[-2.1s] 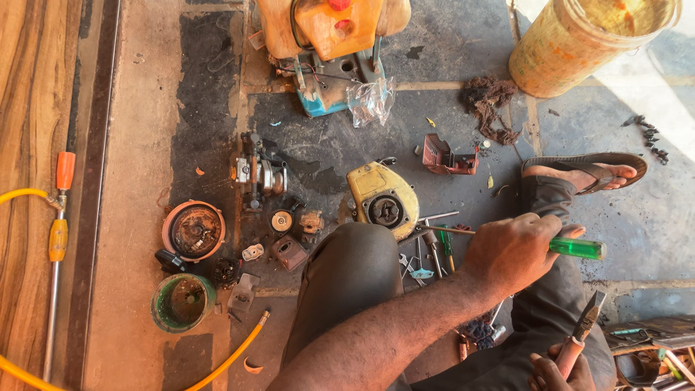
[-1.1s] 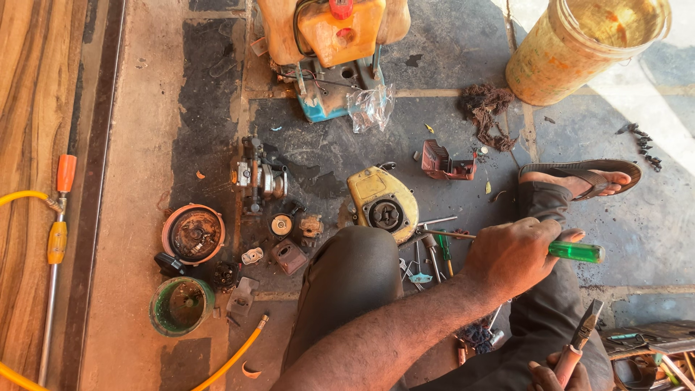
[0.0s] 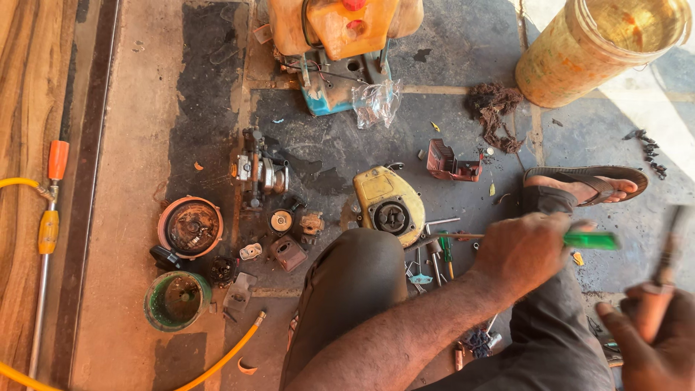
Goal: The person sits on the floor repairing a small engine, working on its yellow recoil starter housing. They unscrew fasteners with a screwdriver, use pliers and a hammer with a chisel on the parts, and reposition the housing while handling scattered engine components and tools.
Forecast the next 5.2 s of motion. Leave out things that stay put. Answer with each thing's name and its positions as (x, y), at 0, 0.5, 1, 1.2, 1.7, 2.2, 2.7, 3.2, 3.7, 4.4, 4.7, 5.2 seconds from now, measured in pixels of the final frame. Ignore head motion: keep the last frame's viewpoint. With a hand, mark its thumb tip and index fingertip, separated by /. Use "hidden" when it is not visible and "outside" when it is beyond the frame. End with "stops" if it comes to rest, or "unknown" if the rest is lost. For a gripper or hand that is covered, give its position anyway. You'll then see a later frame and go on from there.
green-handled screwdriver: (571, 239) (575, 249) (568, 245) (568, 245) (568, 246) (569, 247) (566, 239) (565, 238) (569, 241) (574, 259) (563, 254) (564, 252)
orange-handled pliers: (659, 285) (639, 295) (632, 315) (631, 317) (627, 319) (631, 322) (661, 318) (655, 282) (625, 278) (652, 309) (661, 320) (664, 325)
left hand: (579, 238)/(551, 233) (586, 251)/(565, 241) (582, 247)/(558, 236) (583, 246)/(556, 237) (584, 243)/(555, 239) (587, 247)/(556, 241) (572, 247)/(554, 235) (571, 243)/(554, 236) (581, 239)/(553, 237) (590, 257)/(559, 251) (583, 250)/(552, 248) (586, 251)/(550, 252)
right hand: (606, 313)/(635, 310) (590, 326)/(615, 320) (587, 337)/(613, 333) (586, 341)/(613, 335) (584, 342)/(609, 337) (586, 345)/(609, 340) (600, 340)/(629, 340) (595, 307)/(626, 301) (584, 306)/(613, 296) (633, 321)/(660, 319) (611, 341)/(632, 340) (609, 347)/(632, 347)

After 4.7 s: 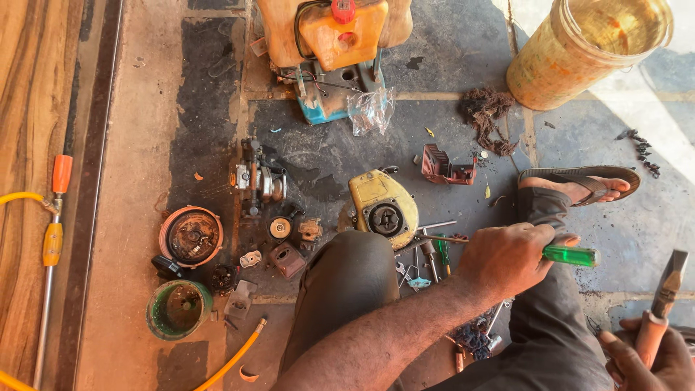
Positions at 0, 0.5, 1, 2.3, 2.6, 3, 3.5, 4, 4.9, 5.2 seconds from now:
green-handled screwdriver: (552, 252) (552, 250) (552, 244) (552, 249) (547, 238) (549, 237) (552, 228) (554, 223) (566, 275) (528, 248)
orange-handled pliers: (656, 316) (659, 321) (653, 304) (590, 339) (594, 343) (595, 344) (650, 316) (608, 319) (544, 325) (511, 305)
left hand: (571, 248)/(541, 247) (574, 248)/(540, 250) (573, 238)/(542, 243) (571, 238)/(539, 243) (563, 232)/(531, 234) (568, 232)/(534, 234) (553, 230)/(534, 222) (556, 220)/(534, 221) (593, 275)/(553, 272) (565, 261)/(537, 270)
right hand: (608, 339)/(629, 337) (607, 345)/(629, 344) (597, 329)/(625, 323) (542, 359)/(564, 355) (548, 358)/(570, 354) (549, 358)/(571, 353) (592, 334)/(617, 338) (581, 287)/(611, 269) (528, 330)/(526, 309) (499, 305)/(490, 292)

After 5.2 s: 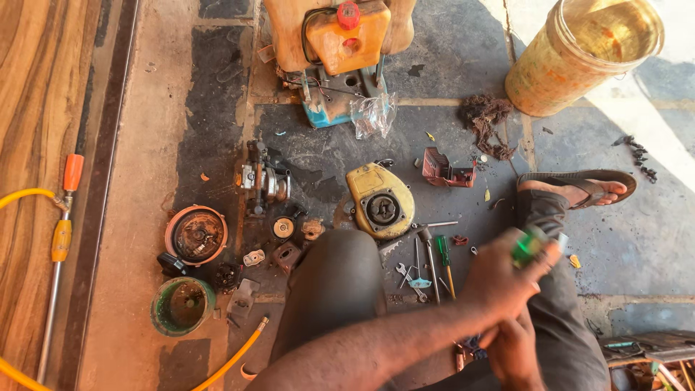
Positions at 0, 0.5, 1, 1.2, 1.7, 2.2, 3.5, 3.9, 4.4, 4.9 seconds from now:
green-handled screwdriver: (526, 249) (450, 257) stops
orange-handled pliers: (508, 301) (463, 275) (442, 294) stops
small engine with yellow housing: (380, 202) (380, 202) (381, 203) (382, 205) (382, 210) (382, 210) (382, 211) (380, 211) (385, 211) (389, 213)
teal T-handle hex wrench: (419, 281) (419, 281) (419, 281) (416, 283) (468, 260) (439, 256) (409, 249) (411, 274) (453, 264) (453, 265)
left hand: (557, 255)/(532, 266) (402, 240)/(362, 182) (395, 256)/(356, 196) (378, 254)/(353, 198) (368, 250)/(355, 198) (372, 248)/(358, 198) (379, 242)/(388, 201) (372, 252)/(385, 204) (384, 242)/(395, 200) (393, 264)/(402, 207)
right hand: (498, 304)/(489, 291) (436, 292)/(476, 282) (418, 287)/(414, 275) (404, 296)/(410, 284) (474, 255)/(479, 261) (445, 252)/(455, 257) (414, 242)/(431, 251) (418, 276)/(414, 265) (451, 276)/(449, 271) (443, 268)/(451, 281)

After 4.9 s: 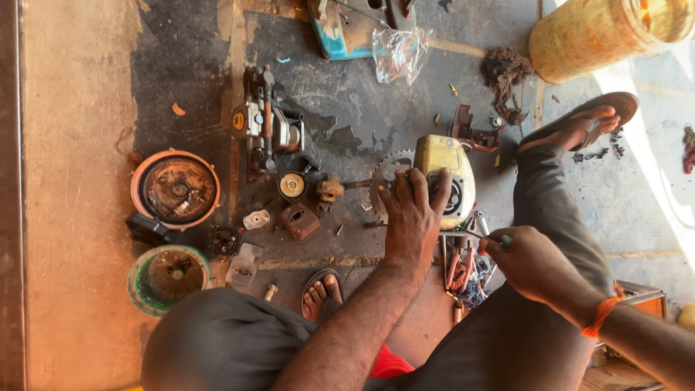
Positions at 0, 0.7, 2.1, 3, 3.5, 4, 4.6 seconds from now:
small engine with yellow housing: (445, 181) (438, 171) (421, 177) (431, 177) (430, 181) stops
teal T-handle hex wrench: (500, 240) hidden (442, 259) stops
left hand: (419, 229)/(442, 171) (417, 201)/(440, 155) (380, 213)/(417, 160) (400, 212)/(429, 160) (389, 208)/(431, 161) (383, 213)/(429, 166) (395, 213)/(434, 165)
right hand: (484, 241)/(485, 252) (510, 263)/(480, 232) (450, 231)/(443, 230) (452, 243)/(452, 238) (460, 256)/(452, 234) (456, 249)/(455, 234) (449, 247)/(450, 233)

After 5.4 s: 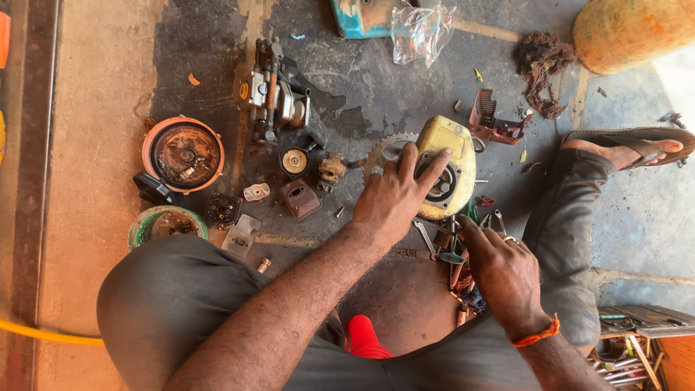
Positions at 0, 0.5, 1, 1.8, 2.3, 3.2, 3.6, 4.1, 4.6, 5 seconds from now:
green-handled screwdriver: (474, 214) (474, 214) (474, 214) (474, 214) (474, 214) (474, 214) (474, 214) (474, 214) (474, 214) (543, 210)
orange-handled pliers: (483, 228) (483, 228) (483, 228) (483, 228) (483, 228) (483, 228) (483, 228) (483, 228) (483, 235) (552, 259)
small engine with yellow housing: (444, 169) (444, 169) (447, 169) (445, 170) (445, 169) (442, 167) (431, 163) stops
small metal Allen key: (454, 224) (454, 224) (448, 223) (453, 223) (457, 228) (487, 184) (460, 218) (435, 250) stops
left hand: (401, 199)/(446, 145) (402, 200)/(446, 146) (404, 196)/(448, 145) (403, 199)/(446, 148) (403, 194)/(447, 146) (392, 196)/(442, 152) (389, 209)/(428, 145) (433, 232)/(437, 143) (491, 128)/(460, 85) (579, 243)/(532, 167)
right hand: (471, 242)/(462, 215) (473, 257)/(461, 215) (457, 255)/(456, 220) (473, 260)/(463, 213) (479, 246)/(466, 208) (491, 207)/(487, 193) (419, 243)/(419, 247) (467, 231)/(482, 235) (468, 232)/(473, 230) (509, 238)/(499, 232)

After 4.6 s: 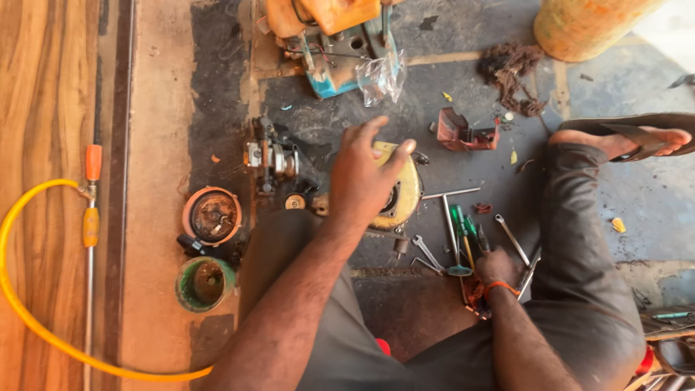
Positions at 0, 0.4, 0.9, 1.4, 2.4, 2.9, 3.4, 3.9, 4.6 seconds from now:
green-handled screwdriver: (470, 229) (533, 207) (579, 236) (610, 260) (587, 246) (578, 243) (536, 224) (556, 225) (558, 252)
orange-handled pliers: (482, 243) (522, 252) (615, 301) (645, 285) (617, 252) (627, 252) (581, 328) (642, 301) (624, 287)
left hand: (413, 145)/(383, 117) (538, 231)/(480, 168) (572, 244)/(567, 226) (597, 265)/(593, 238) (583, 252)/(568, 233) (573, 249)/(560, 227) (566, 222)/(536, 219) (573, 223)/(547, 216) (568, 262)/(554, 243)
right hand: (479, 245)/(487, 242) (501, 241)/(492, 237) (612, 299)/(595, 278) (639, 273)/(643, 259) (606, 235)/(613, 232) (640, 248)/(619, 240) (566, 337)/(541, 303) (585, 315)/(585, 301) (579, 307)/(607, 299)

